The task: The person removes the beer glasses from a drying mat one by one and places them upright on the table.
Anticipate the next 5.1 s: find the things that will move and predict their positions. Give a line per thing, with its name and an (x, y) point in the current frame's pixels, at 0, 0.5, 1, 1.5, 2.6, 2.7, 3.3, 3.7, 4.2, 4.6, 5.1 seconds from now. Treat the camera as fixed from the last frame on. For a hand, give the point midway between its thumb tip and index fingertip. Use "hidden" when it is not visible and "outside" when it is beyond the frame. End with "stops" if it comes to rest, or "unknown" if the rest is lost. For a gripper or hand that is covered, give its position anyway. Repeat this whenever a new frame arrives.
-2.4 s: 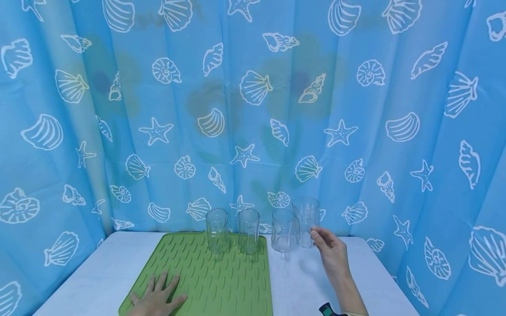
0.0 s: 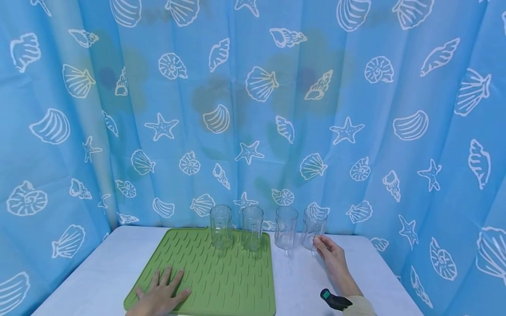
right hand: (317, 233) (317, 233) (317, 233) (322, 227) (275, 234) (272, 234) (260, 232) (258, 231) (257, 233) stops

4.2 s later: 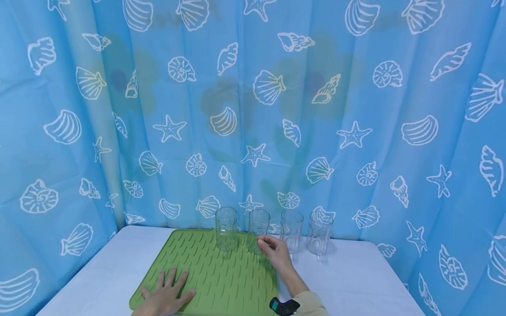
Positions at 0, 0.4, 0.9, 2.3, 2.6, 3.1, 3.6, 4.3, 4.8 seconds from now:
clear glass beer mug: (259, 232) (258, 232) (261, 233) (273, 231) (273, 230) (273, 227) (273, 225) stops
left hand: (198, 276) (198, 277) (198, 276) (198, 277) (198, 277) (209, 279) (222, 274) (246, 236) (251, 220)
right hand: (262, 235) (262, 235) (265, 237) (277, 236) (277, 235) (279, 233) (284, 230) (292, 228) (289, 229)

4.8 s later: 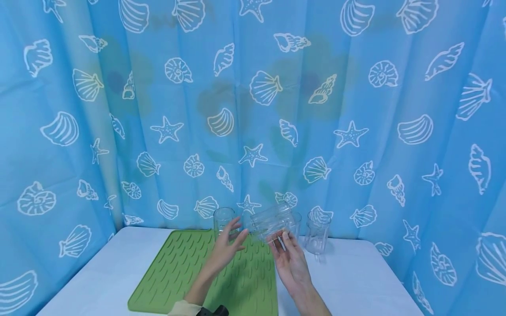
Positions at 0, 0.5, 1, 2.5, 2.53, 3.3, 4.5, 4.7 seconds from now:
clear glass beer mug: (273, 222) (272, 222) (268, 220) (265, 227) (265, 227) (263, 233) stops
left hand: (248, 220) (252, 218) (251, 216) (248, 210) (248, 211) (258, 216) (256, 218) (253, 220)
right hand: (287, 228) (286, 227) (285, 226) (279, 229) (278, 230) (265, 246) (270, 246) (271, 245)

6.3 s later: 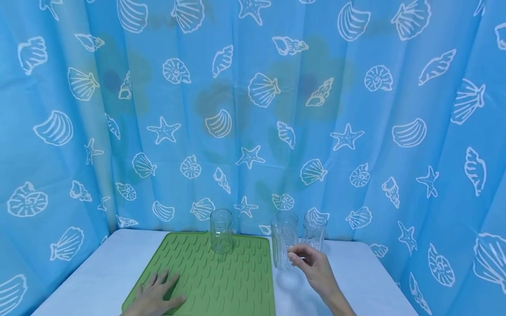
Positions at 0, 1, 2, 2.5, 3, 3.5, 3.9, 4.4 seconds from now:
clear glass beer mug: (285, 242) (289, 252) (289, 263) stops
right hand: (291, 246) (293, 255) (294, 268) (296, 270) (296, 270) (294, 271) (293, 271) (299, 269)

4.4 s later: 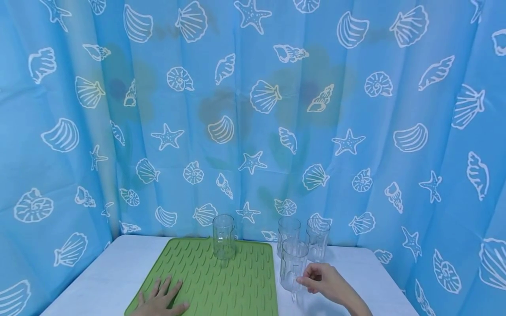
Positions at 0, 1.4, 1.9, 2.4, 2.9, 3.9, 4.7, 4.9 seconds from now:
right hand: (302, 275) (243, 263) (238, 257) (229, 249) (225, 243) (225, 248) (233, 249) (236, 250)

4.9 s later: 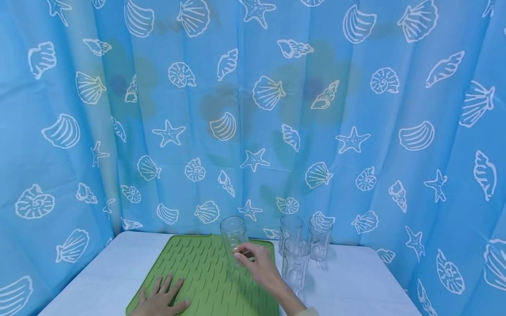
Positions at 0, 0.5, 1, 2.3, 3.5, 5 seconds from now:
clear glass beer mug: (235, 241) (245, 241) (256, 242) (266, 243) (273, 232) (276, 227)
left hand: (195, 284) (194, 284) (194, 284) (201, 282) (246, 237) (258, 219)
right hand: (238, 249) (248, 251) (261, 253) (272, 252) (286, 237) (290, 236)

